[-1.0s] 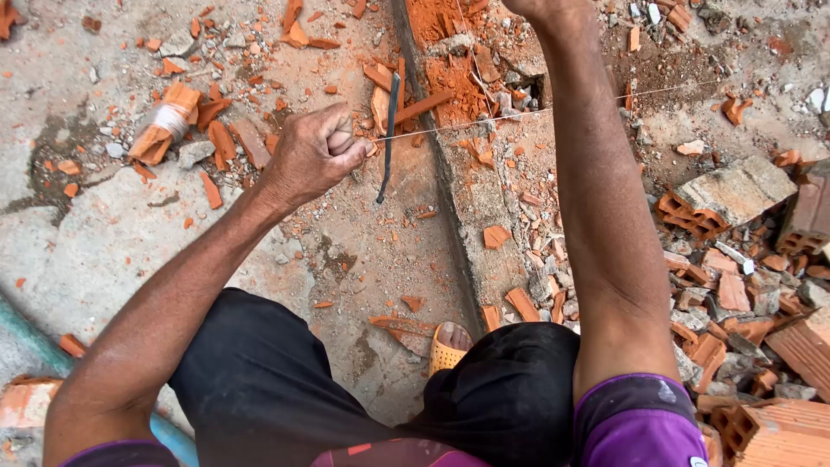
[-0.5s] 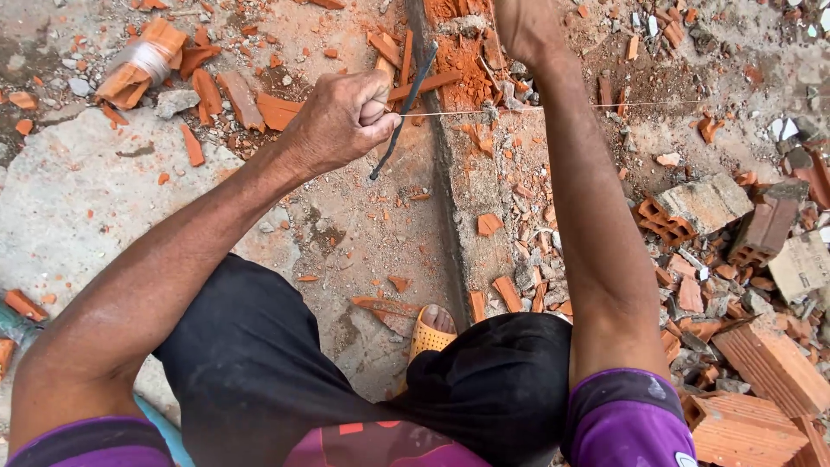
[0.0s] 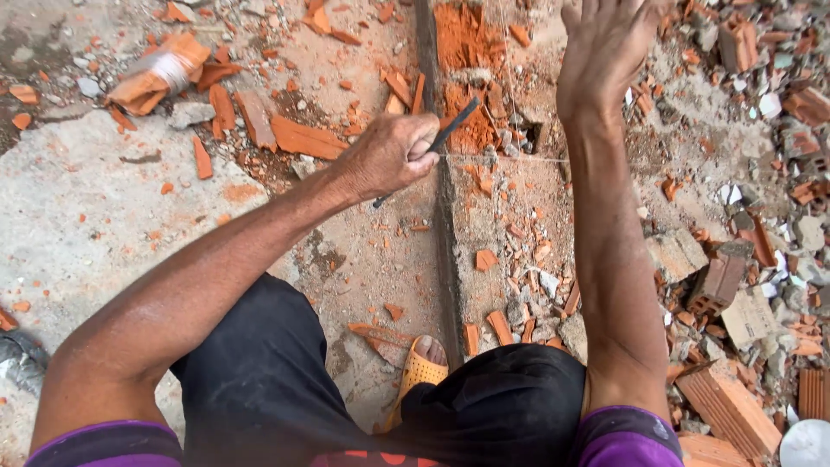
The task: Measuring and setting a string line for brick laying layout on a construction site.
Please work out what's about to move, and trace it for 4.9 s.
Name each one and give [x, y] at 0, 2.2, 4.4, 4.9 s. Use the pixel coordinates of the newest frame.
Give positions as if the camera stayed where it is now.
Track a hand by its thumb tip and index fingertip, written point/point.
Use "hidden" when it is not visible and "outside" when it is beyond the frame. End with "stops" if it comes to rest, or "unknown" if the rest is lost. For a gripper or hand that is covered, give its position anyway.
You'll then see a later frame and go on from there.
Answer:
thin white string line: [512, 157] [537, 173] hidden hidden
left hand: [431, 156]/[413, 152] [434, 173]/[415, 168] [397, 209]/[397, 207] [390, 195]/[401, 186]
right hand: [678, 11]/outside [552, 69]/[536, 60] unknown

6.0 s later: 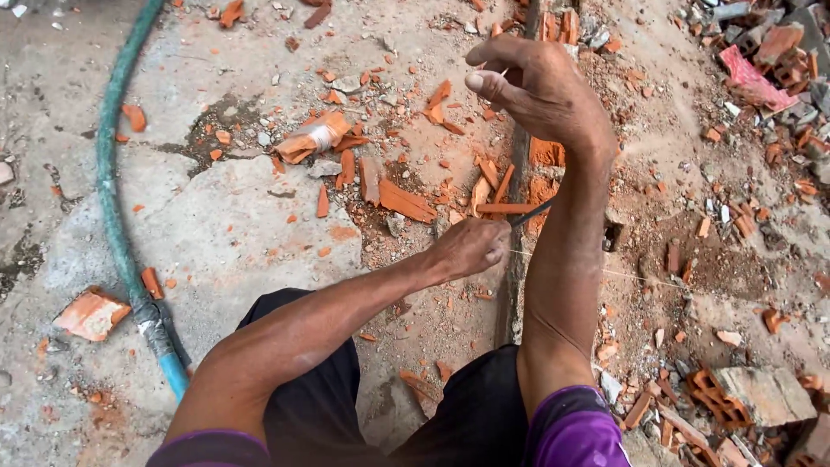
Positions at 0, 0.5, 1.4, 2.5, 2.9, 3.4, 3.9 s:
thin white string line: [622, 274] [621, 258] [653, 268] [589, 248] [585, 222] [575, 228] [580, 248]
left hand: [493, 246]/[497, 243] [488, 238]/[501, 227] [495, 239]/[487, 238] [506, 219]/[482, 229] [505, 200]/[483, 209] [512, 208]/[489, 217] [492, 216]/[471, 227]
right hand: [470, 86]/[472, 68] [462, 84]/[468, 65] [464, 77]/[476, 63] [478, 117]/[490, 116] [484, 179]/[496, 178] unknown

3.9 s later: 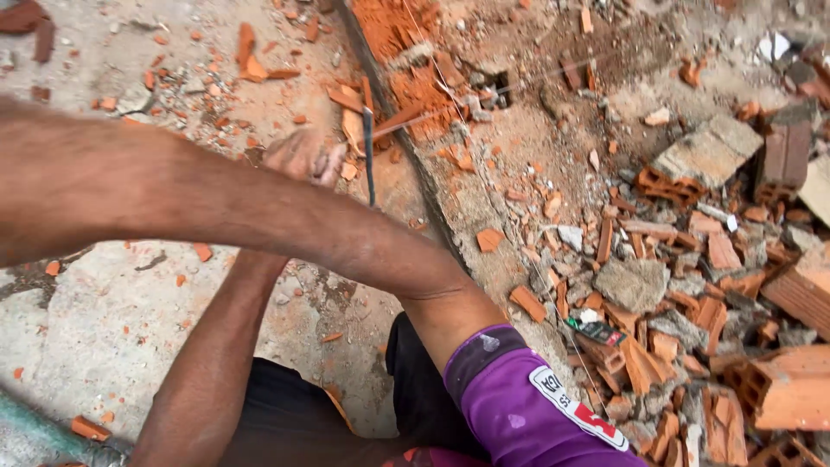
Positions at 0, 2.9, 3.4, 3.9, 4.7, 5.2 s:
thin white string line: [434, 113] [404, 113] [440, 77] [438, 78] [385, 99] [371, 132]
left hand: [331, 136]/[313, 165] [317, 148]/[310, 143] [309, 131]/[305, 133] [303, 136]/[299, 144] [301, 136]/[295, 139] [307, 162]/[299, 170]

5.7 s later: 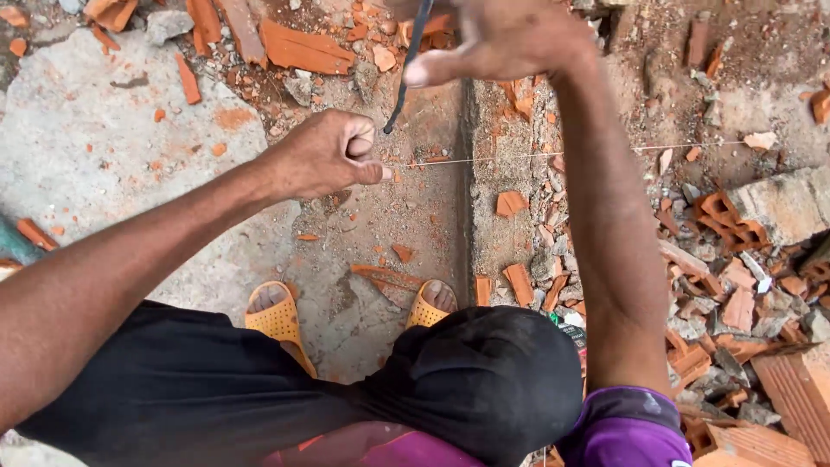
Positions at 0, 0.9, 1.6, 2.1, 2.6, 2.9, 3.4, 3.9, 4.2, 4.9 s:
thin white string line: [506, 157] [449, 107] [422, 134] [426, 127] [450, 113] [468, 118] [511, 106] outside outside outside
thin dark metal rod: [410, 58] outside outside [507, 253] outside [537, 418] [484, 284] [493, 290] [495, 293] [482, 306]
left hand: [378, 171]/[353, 159] [384, 121]/[355, 125] [374, 136]/[355, 140] [369, 127]/[353, 136] [366, 111]/[352, 115] [374, 110]/[357, 118] [367, 97]/[346, 102] outside outside outside
right hand: [393, 71]/[393, 30] outside/[422, 14] outside outside outside outside/[580, 452] [470, 267]/[451, 299] [485, 269]/[460, 307] [485, 275]/[460, 313] [475, 294]/[450, 320]

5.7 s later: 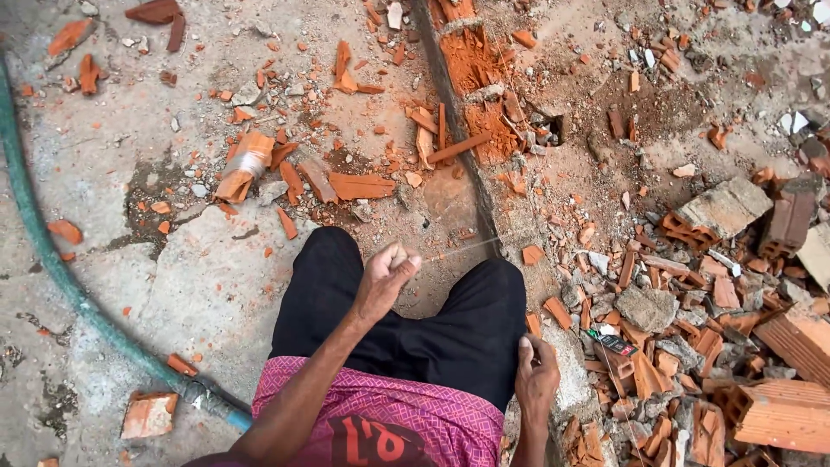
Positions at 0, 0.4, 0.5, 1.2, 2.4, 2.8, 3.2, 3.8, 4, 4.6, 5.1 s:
thin white string line: [467, 246] [516, 276] [515, 278] [534, 274] [522, 269] [517, 277] [515, 276] [522, 274] [521, 271] [475, 281] [455, 268]
left hand: [417, 267]/[394, 274] [438, 320]/[424, 327] [437, 315]/[418, 325] [418, 312]/[428, 306] [415, 307]/[421, 303] [413, 312]/[420, 307] [409, 320]/[420, 313] [407, 314]/[420, 312] [412, 312]/[423, 309] [407, 313]/[418, 314] [388, 300]/[398, 296]
right hand: [523, 347]/[525, 340] [484, 285]/[476, 273] [484, 286]/[476, 277] [487, 283]/[477, 275] [481, 280]/[472, 268] [474, 292]/[469, 277] [471, 298]/[464, 285] [475, 295]/[468, 284] [476, 292]/[468, 281] [451, 298]/[438, 290] [415, 288]/[408, 284]

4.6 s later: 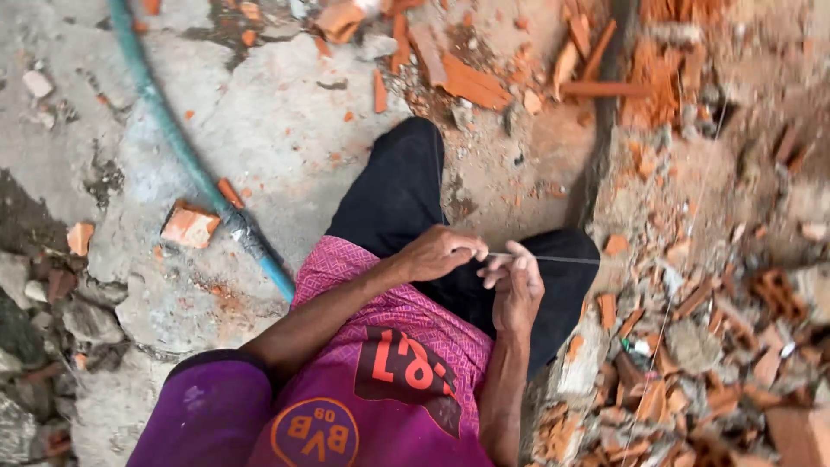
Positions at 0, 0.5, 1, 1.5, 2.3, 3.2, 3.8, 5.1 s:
thin white string line: [558, 258] [543, 234] [502, 162] [548, 150] [626, 130] [576, 177] [662, 212] [582, 186]
claw hammer with teal handle: hidden hidden [419, 459] [419, 459] outside [755, 269] outside hidden
left hand: [470, 254]/[480, 260] [456, 231]/[467, 231] [474, 162]/[482, 166] [353, 237]/[353, 244] [509, 110]/[516, 111] [464, 155]/[474, 161] stops
right hand: [521, 261]/[509, 245] [488, 232]/[483, 224] [574, 362]/[570, 350] outside outside [650, 317]/[696, 280] [684, 246]/[695, 225] [556, 264]/[547, 271]

